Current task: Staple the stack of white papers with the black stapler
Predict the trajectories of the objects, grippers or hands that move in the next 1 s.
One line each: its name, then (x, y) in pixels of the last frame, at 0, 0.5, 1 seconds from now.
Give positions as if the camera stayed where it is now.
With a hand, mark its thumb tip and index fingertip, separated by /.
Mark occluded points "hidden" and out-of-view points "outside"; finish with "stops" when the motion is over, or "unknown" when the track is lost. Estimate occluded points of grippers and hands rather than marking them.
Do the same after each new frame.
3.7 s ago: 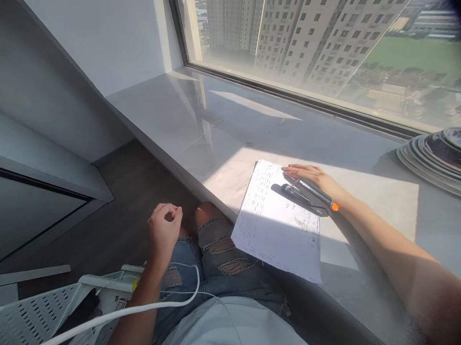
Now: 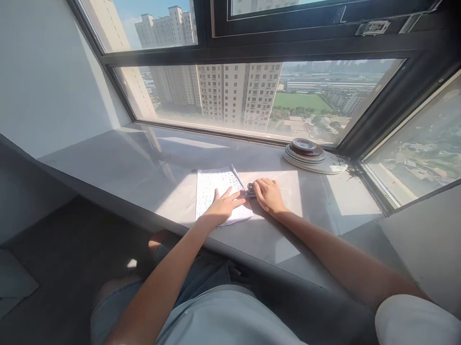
left hand: (224, 207)/(248, 202) (227, 206)/(248, 208) (226, 206)/(242, 211)
right hand: (254, 183)/(253, 191) (253, 185)/(246, 182) (250, 187)/(242, 183)

